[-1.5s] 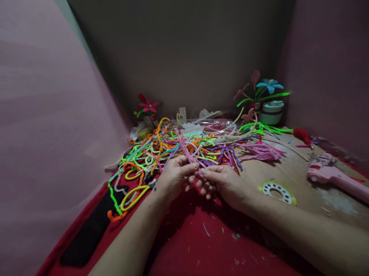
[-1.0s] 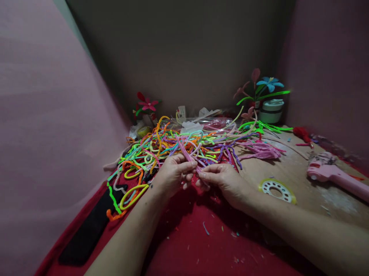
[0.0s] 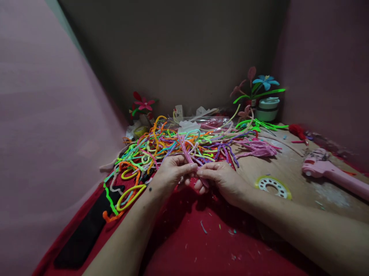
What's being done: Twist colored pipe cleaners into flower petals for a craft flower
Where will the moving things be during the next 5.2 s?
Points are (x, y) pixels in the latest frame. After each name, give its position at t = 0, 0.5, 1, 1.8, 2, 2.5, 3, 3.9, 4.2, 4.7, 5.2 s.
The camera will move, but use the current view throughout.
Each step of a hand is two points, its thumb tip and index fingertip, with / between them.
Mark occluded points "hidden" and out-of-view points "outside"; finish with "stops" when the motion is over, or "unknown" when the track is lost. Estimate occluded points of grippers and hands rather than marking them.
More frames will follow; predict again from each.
pink pipe cleaner: (194, 164) (194, 164) (197, 161) (196, 173) (196, 167) (196, 171) (197, 167) (196, 170) (197, 171) stops
left hand: (201, 166)/(195, 170) (199, 165)/(197, 170) (198, 168)/(203, 169) (199, 174)/(191, 179) (196, 166)/(197, 163) (200, 172)/(194, 177) (196, 165)/(196, 172) (197, 170)/(193, 176) (199, 169)/(195, 173) (199, 166)/(196, 171) (196, 169)/(198, 175)
right hand: (196, 173)/(198, 181) (197, 174)/(198, 180) (201, 174)/(203, 179) (202, 178)/(202, 187) (199, 171)/(200, 180) (198, 178)/(201, 188) (196, 174)/(198, 181) (197, 171)/(199, 183) (197, 176)/(206, 188) (197, 172)/(199, 182) (196, 177)/(197, 182)

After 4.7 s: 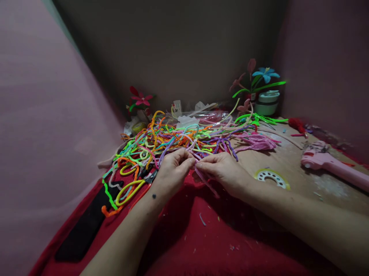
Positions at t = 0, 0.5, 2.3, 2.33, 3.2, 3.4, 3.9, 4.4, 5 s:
pink pipe cleaner: (197, 166) (197, 165) (208, 156) (208, 156) (200, 158) (200, 160) (197, 163) (203, 164) (200, 157)
left hand: (197, 160)/(194, 165) (194, 163)/(197, 169) (206, 174)/(214, 174) (207, 175)/(214, 175) (195, 167)/(199, 171) (196, 169)/(197, 175) (194, 177)/(197, 177) (196, 179)/(203, 175) (206, 165)/(199, 165)
right hand: (195, 166)/(197, 176) (195, 170)/(195, 175) (203, 159)/(204, 159) (203, 159)/(203, 159) (199, 165)/(198, 168) (200, 166)/(197, 170) (199, 171)/(193, 179) (199, 178)/(195, 183) (198, 165)/(197, 167)

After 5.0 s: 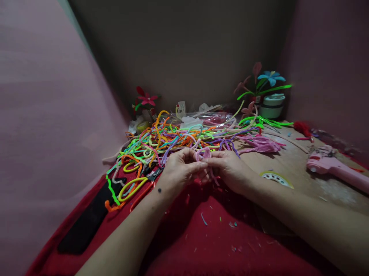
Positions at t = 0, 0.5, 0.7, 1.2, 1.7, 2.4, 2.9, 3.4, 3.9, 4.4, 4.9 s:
pink pipe cleaner: (204, 156) (206, 157) (206, 157) (206, 157) (208, 157) (209, 162) (203, 153) (203, 151) (204, 150) (205, 153) (206, 154)
left hand: (210, 165)/(202, 164) (210, 167)/(208, 167) (209, 167)/(208, 168) (211, 169)/(208, 158) (211, 172)/(212, 160) (211, 168)/(206, 170) (201, 155)/(198, 159) (205, 159)/(203, 162) (206, 160)/(203, 162) (204, 162)/(202, 163) (206, 162)/(205, 163)
right hand: (201, 163)/(201, 166) (204, 164)/(205, 165) (203, 160)/(207, 166) (202, 159)/(205, 163) (206, 156)/(206, 159) (206, 151)/(209, 161) (198, 169)/(202, 175) (204, 149)/(207, 154) (210, 151)/(210, 156) (207, 159)/(206, 165) (206, 160)/(207, 164)

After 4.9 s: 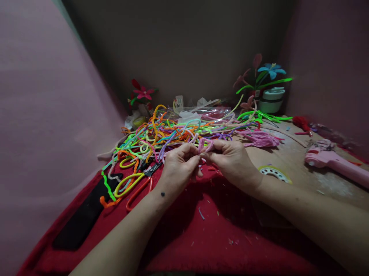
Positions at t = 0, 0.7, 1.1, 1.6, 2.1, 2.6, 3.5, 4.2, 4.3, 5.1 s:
pink pipe cleaner: (204, 148) (202, 145) (202, 146) (205, 151) (201, 155) (201, 156) (201, 154) (197, 160) stops
left hand: (204, 157)/(203, 157) (202, 151)/(201, 151) (208, 155)/(204, 153) (205, 158)/(207, 159) (199, 160)/(198, 161) (189, 163)/(192, 165) (205, 164)/(198, 169) (198, 153)/(196, 157) (198, 154)/(195, 159) (197, 154)/(194, 164)
right hand: (203, 154)/(205, 159) (201, 151)/(204, 155) (202, 151)/(205, 152) (201, 150)/(205, 154) (199, 154)/(205, 158) (199, 150)/(206, 155) (201, 151)/(200, 155) (195, 160)/(199, 166) (194, 163)/(198, 168) (198, 163)/(201, 171)

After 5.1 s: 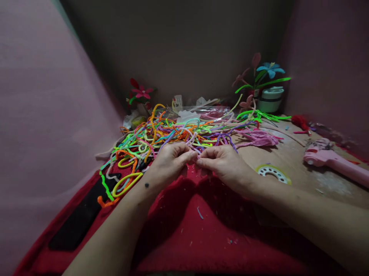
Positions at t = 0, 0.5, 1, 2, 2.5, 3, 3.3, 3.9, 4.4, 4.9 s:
pink pipe cleaner: (197, 158) (196, 159) (197, 157) (195, 157) (199, 161) (197, 163) (196, 164) (199, 153) (201, 149) (204, 148)
left hand: (195, 153)/(192, 163) (194, 153)/(189, 162) (199, 154)/(195, 161) (198, 156)/(195, 160) (199, 153)/(199, 157) (198, 152)/(198, 158) (197, 154)/(195, 159) (201, 155)/(197, 162) (196, 159)/(193, 162) (203, 163)/(196, 169)
right hand: (196, 162)/(199, 170) (195, 160)/(198, 168) (196, 159)/(200, 164) (192, 163)/(197, 166) (196, 164)/(199, 168) (195, 168)/(201, 176) (193, 169)/(200, 179) (195, 157)/(201, 164) (199, 154)/(209, 163) (201, 151)/(209, 159)

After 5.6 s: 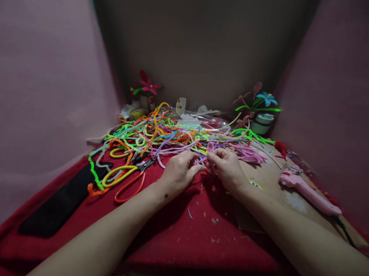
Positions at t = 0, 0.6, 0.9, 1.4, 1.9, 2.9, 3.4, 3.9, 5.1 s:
pink pipe cleaner: (209, 152) (209, 151) (209, 151) (206, 155) (209, 150) (198, 158) (194, 163) (196, 161) (198, 165)
left hand: (203, 165)/(200, 164) (195, 154)/(189, 165) (195, 155)/(193, 160) (211, 168)/(208, 177) (196, 155)/(195, 163) (198, 161)/(198, 162) (199, 170)/(200, 171) (199, 169)/(199, 167) (200, 159)/(196, 165)
right hand: (206, 153)/(211, 162) (206, 153)/(210, 159) (207, 151)/(210, 155) (203, 157)/(207, 162) (208, 150)/(211, 157) (200, 163)/(199, 168) (200, 167)/(197, 172) (200, 164)/(199, 169) (196, 171)/(199, 173)

